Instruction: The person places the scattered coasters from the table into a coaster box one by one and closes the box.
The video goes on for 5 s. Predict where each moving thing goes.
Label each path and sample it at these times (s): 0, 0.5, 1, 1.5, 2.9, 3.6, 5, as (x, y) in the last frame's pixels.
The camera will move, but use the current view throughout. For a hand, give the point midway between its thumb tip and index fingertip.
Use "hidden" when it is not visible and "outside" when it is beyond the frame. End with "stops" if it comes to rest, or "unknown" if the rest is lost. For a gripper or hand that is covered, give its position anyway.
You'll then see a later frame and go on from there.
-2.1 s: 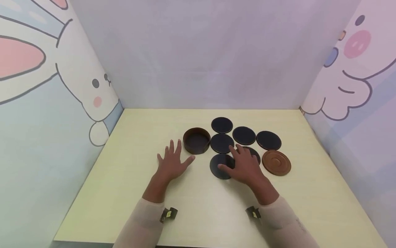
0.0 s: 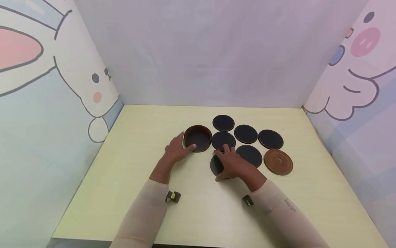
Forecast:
round black coaster: (223, 165) (222, 166) (222, 167) (220, 164) (207, 141) (197, 137) (197, 138)
right hand: (215, 166) (217, 169) (216, 170) (214, 166) (201, 141) (193, 136) (191, 138)

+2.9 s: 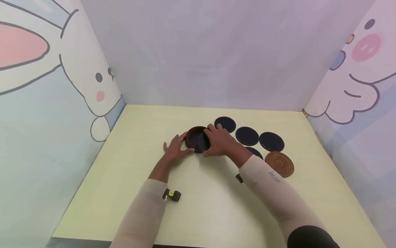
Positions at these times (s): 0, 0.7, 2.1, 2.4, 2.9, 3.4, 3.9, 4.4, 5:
round black coaster: (209, 142) (199, 137) (199, 139) stops
right hand: (203, 142) (195, 137) (193, 139) (194, 136) (198, 133) (211, 130) (218, 131) (218, 135) (216, 138)

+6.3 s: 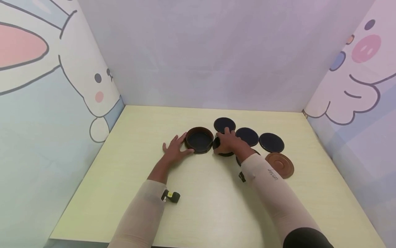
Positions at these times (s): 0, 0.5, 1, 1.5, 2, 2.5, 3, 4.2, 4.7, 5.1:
round black coaster: (224, 145) (224, 144) (225, 140) (225, 129) (216, 127) (204, 132) (199, 136) (199, 139) stops
right hand: (215, 143) (216, 142) (217, 138) (217, 127) (209, 124) (198, 128) (192, 132) (191, 135) stops

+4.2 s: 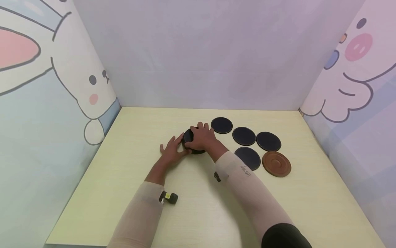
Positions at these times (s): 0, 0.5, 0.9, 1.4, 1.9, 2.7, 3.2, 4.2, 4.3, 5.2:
right hand: (188, 136) (188, 136) (188, 136) (194, 126) (209, 120) (218, 123) (219, 123) (215, 124) stops

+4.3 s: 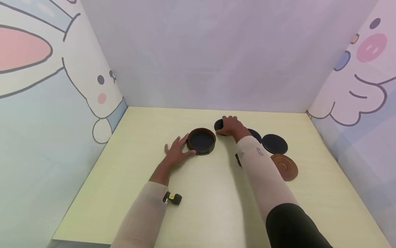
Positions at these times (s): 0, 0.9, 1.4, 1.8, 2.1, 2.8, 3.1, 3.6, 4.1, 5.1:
round black coaster: (225, 127) (224, 125) (219, 121) (212, 124) (207, 128) (199, 136) (199, 139) stops
right hand: (220, 125) (218, 123) (213, 118) (206, 122) (200, 126) (192, 134) (191, 138) (192, 140) stops

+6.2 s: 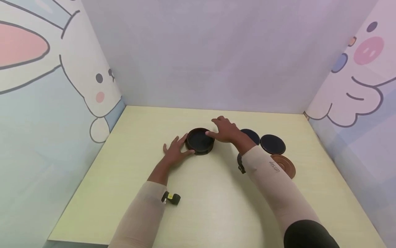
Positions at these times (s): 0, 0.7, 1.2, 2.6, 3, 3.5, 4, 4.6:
round black coaster: (249, 138) (249, 138) (249, 138) (247, 138) (246, 138) (245, 136) (243, 135) (237, 134)
right hand: (209, 126) (227, 125) (236, 133) (242, 136) (240, 136) (240, 134) (237, 133) (232, 132)

